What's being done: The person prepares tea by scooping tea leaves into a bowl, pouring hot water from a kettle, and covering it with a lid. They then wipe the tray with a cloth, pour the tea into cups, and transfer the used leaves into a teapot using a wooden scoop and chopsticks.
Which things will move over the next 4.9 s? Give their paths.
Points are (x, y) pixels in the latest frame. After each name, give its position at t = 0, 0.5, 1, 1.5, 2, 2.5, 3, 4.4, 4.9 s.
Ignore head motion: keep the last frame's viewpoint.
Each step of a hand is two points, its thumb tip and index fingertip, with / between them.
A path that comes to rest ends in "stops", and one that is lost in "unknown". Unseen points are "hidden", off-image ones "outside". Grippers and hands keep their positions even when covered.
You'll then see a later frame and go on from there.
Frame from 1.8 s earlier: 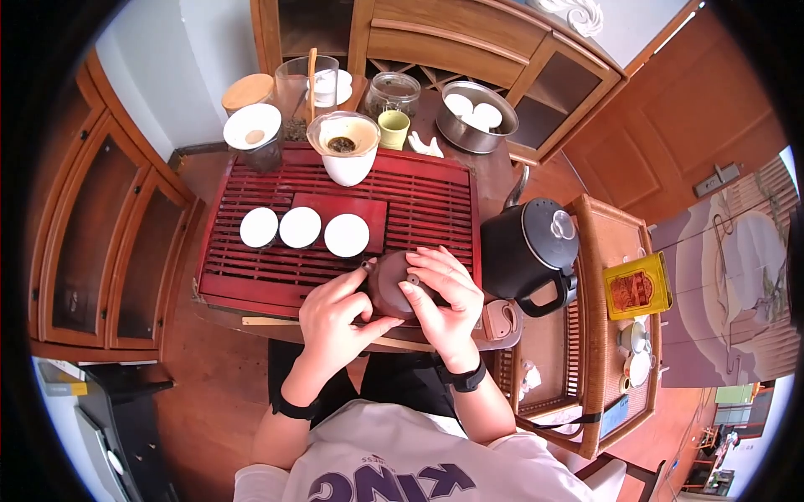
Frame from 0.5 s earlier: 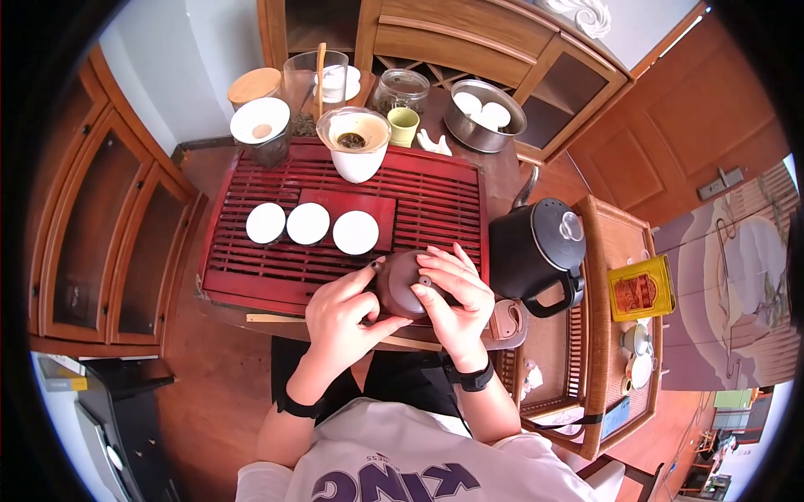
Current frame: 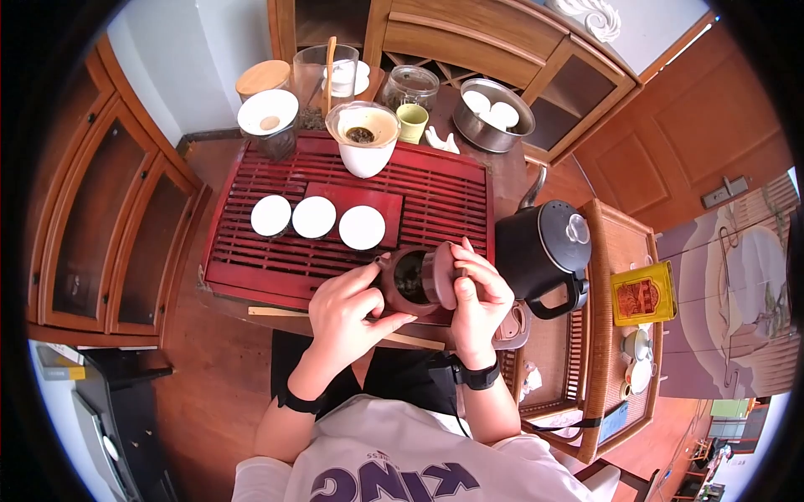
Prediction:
brown clay teapot lid: (443, 276) (484, 263) (465, 265) (427, 277) (422, 278) stops
right hand: (445, 279)/(451, 265) (500, 261)/(489, 254) (483, 263)/(477, 255) (421, 285)/(436, 266) (418, 285)/(434, 268) (415, 286)/(431, 263) (419, 281)/(430, 262) (393, 283)/(419, 248) (397, 282)/(420, 249)

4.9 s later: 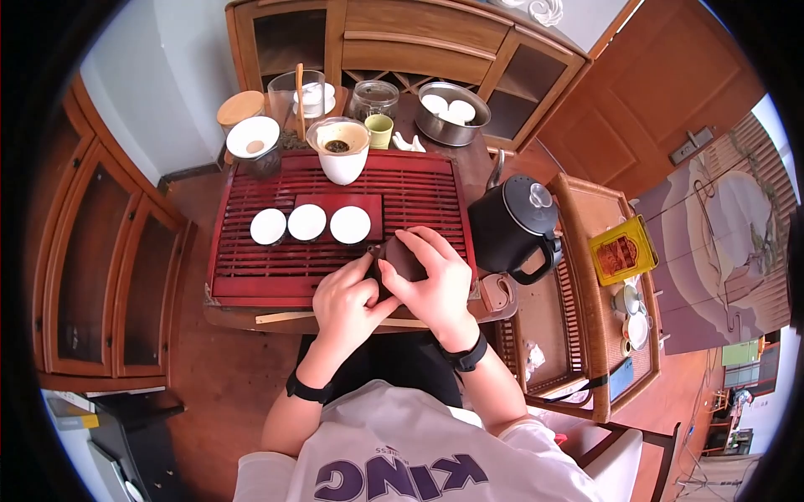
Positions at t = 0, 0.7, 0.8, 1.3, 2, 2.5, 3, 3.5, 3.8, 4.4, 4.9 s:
brown clay teapot: (401, 261) (399, 262) (400, 262) (408, 264) (416, 185) (416, 163) stops
brown clay teapot lid: (404, 256) (403, 258) (402, 257) (409, 262) (421, 177) (421, 155) stops
right hand: (387, 264)/(403, 233) (385, 269)/(403, 238) (390, 271)/(409, 237) (438, 267)/(439, 272) (453, 181)/(444, 202) (446, 166)/(436, 181) (445, 165)/(436, 178) (437, 195)/(467, 169) (370, 162)/(395, 119) (321, 161)/(346, 114) (335, 150)/(364, 104)

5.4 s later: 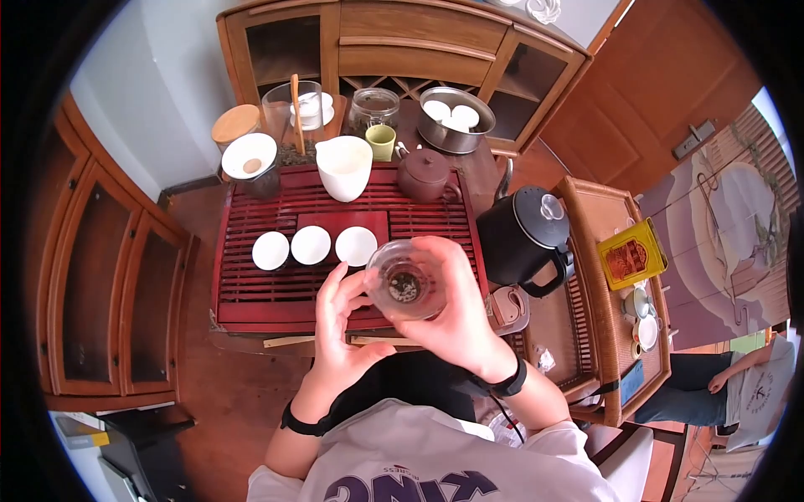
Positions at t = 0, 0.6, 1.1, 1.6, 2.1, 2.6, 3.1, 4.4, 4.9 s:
glass tea strainer: (406, 281) (365, 298) (362, 302) (361, 303) (358, 305) (358, 306) (358, 306) (345, 278) (344, 107)
bamboo tea tongs: (387, 340) (387, 340) (389, 342) (401, 359) (467, 327) (437, 287) (504, 263) (469, 222) (451, 82)
left hand: (402, 348)/(346, 265) (380, 340)/(333, 260) (369, 346)/(333, 262) (366, 351)/(336, 264) (359, 352)/(333, 263) unknown
right hand: (390, 309)/(414, 243) (429, 331)/(434, 298) (421, 360)/(415, 346) (428, 359)/(420, 349) (439, 338)/(442, 339) (443, 307)/(445, 314) (480, 281)/(475, 293) (479, 266)/(482, 226) (472, 110)/(460, 95)

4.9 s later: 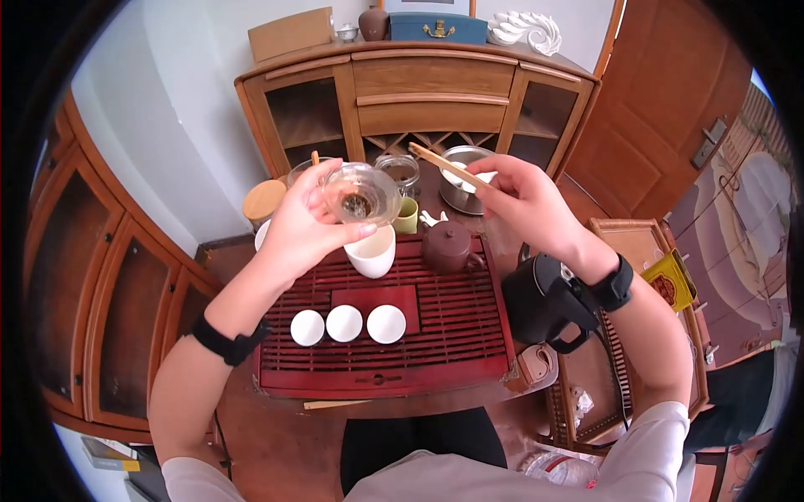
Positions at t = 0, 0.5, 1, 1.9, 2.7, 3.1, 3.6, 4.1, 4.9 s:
glass tea strainer: (359, 198) (391, 152) (392, 154) (395, 147) (376, 120) (366, 380) (339, 360) (366, 231) (369, 231)
bamboo tea tongs: (454, 169) (401, 155) (395, 150) hidden (469, 164) (495, 361) (459, 319) stops
left hand: (369, 231)/(345, 163) (393, 181)/(391, 123) (387, 173)/(401, 126) (374, 155)/(404, 122) (391, 141)/(347, 109) (375, 429)/(326, 336) (366, 393)/(304, 343) (380, 258)/(343, 234) (382, 253)/(343, 245)
right hand: (480, 191)/(467, 175) (435, 168)/(423, 161) (427, 167)/(421, 162) (425, 164)/(418, 157) (507, 204)/(494, 171) (503, 383)/(505, 360) (483, 350)/(476, 335) (481, 352)/(475, 334) (479, 355)/(474, 333)

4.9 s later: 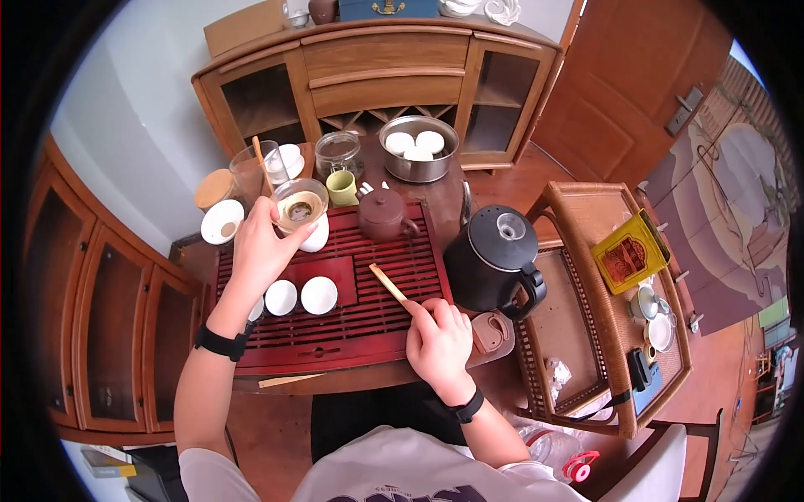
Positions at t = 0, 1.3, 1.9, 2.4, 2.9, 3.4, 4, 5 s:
bamboo tea tongs: (392, 287) (400, 355) (390, 368) (384, 366) (359, 370) stops
left hand: (310, 225)/(273, 221) (376, 413)/(370, 400) (339, 420)/(334, 401) (338, 425)/(327, 383) (328, 418)/(320, 385) (303, 370)/(288, 374) (295, 374)/(266, 378) (279, 348)/(262, 370)
right hand: (417, 324)/(409, 301) (431, 365)/(428, 364) (424, 369)/(421, 368) (419, 370)/(415, 365) (387, 337)/(386, 314) unknown

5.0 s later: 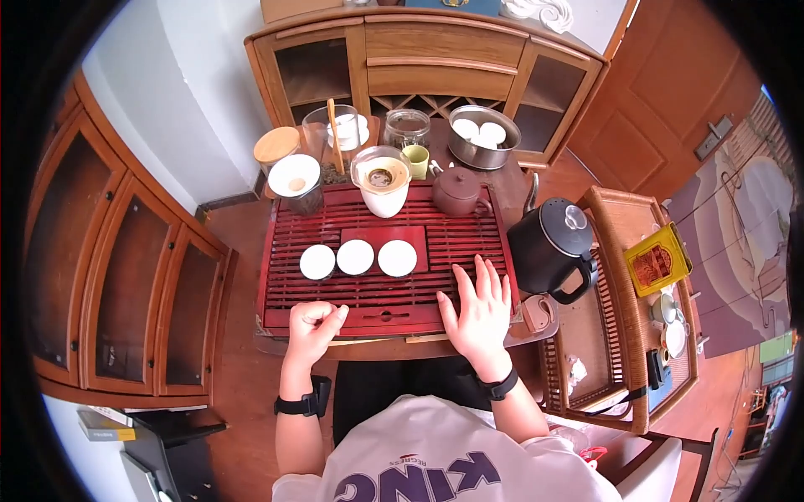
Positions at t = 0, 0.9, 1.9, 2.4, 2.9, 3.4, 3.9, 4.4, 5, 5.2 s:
brown clay teapot: (456, 192) (456, 192) (456, 192) (454, 193) (469, 194) (452, 173) (360, 211) (333, 247) (327, 230) (320, 223)
brown clay teapot lid: (460, 183) (460, 183) (460, 183) (457, 183) (476, 183) (456, 155) (353, 193) (324, 240) (319, 235) (313, 231)
left hand: (345, 309)/(323, 331) (310, 292)/(310, 308) (332, 280)/(295, 238) (333, 283)/(295, 240) (336, 285)/(298, 241) (336, 284)/(296, 239) stops

